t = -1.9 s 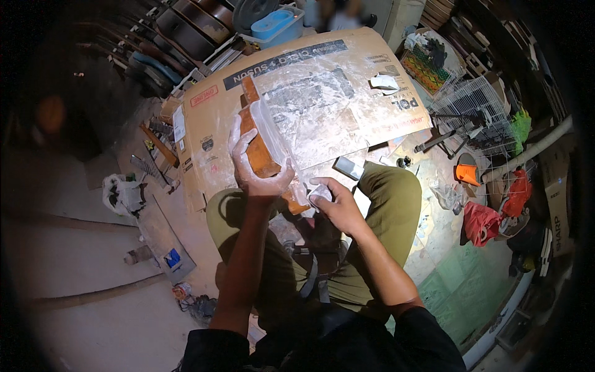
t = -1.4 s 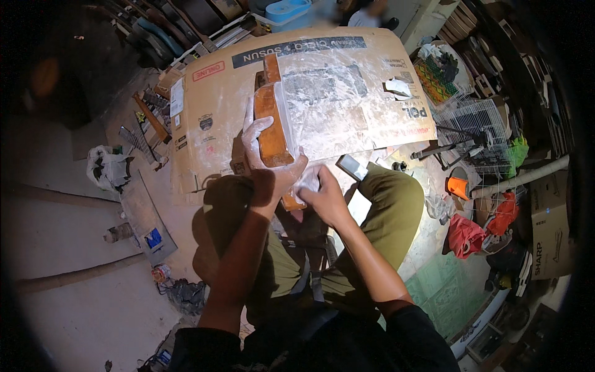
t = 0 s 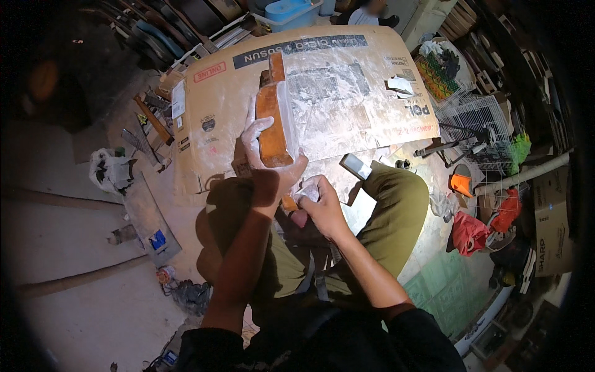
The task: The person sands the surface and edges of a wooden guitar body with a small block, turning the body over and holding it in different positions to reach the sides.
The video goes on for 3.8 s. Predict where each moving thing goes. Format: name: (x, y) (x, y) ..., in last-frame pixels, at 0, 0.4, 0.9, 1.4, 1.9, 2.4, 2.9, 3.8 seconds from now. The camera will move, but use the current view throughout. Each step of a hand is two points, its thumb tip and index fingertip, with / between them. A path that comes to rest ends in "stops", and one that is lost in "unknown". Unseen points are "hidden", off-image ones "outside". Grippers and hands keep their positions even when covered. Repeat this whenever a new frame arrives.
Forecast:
small white sanding block: (309, 192) (310, 175) (306, 177) (304, 188) (304, 186) (304, 175) (310, 172) (312, 171)

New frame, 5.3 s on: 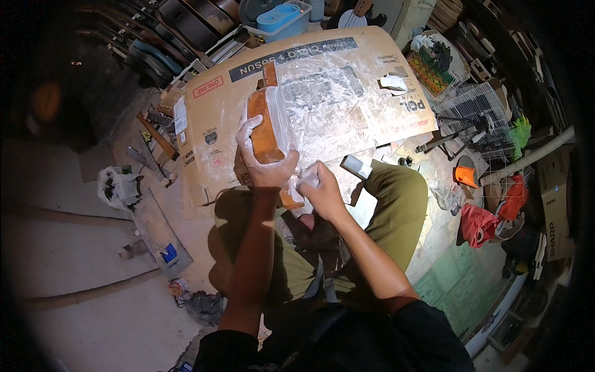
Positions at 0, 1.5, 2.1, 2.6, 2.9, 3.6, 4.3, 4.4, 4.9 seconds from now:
wooden guitar body: (271, 130) (280, 136) (272, 136) (275, 135) (273, 134) (247, 137) (285, 109) (287, 108) (297, 104)
small white sanding block: (308, 179) (308, 195) (324, 187) (318, 199) (326, 214) (333, 196) (324, 194) stops
left hand: (292, 150)/(262, 122) (295, 161)/(267, 134) (289, 151)/(258, 126) (291, 154)/(260, 127) (288, 149)/(254, 126) (236, 124)/(203, 111) (274, 121)/(251, 106) (269, 120)/(251, 105) (269, 124)/(256, 104)
right hand: (301, 186)/(306, 181) (298, 201)/(305, 198) (316, 192)/(318, 178) (321, 210)/(305, 191) (328, 225)/(310, 212) (329, 199)/(326, 188) (319, 201)/(319, 185) (317, 201)/(318, 185) (316, 200)/(314, 185)

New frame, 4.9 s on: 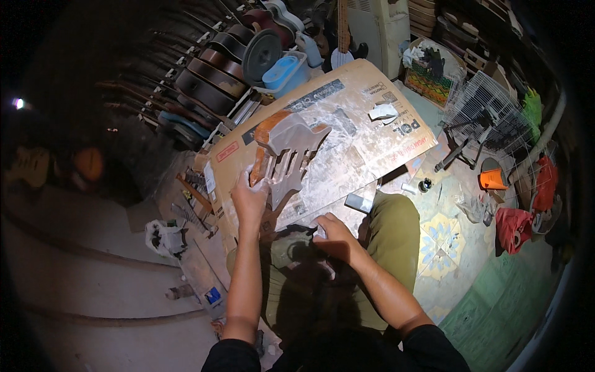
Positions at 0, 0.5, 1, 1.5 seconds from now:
wooden guitar body: (285, 160) (284, 161) (286, 166) (292, 175)
small white sanding block: (320, 232) (318, 225) (321, 224) (320, 185)
left hand: (265, 181)/(252, 166) (267, 184)/(246, 179) (275, 195)/(249, 186) (289, 211)/(266, 197)
right hand: (316, 238)/(314, 225) (315, 230)/(321, 218) (318, 230)/(320, 216) (309, 190)/(314, 179)

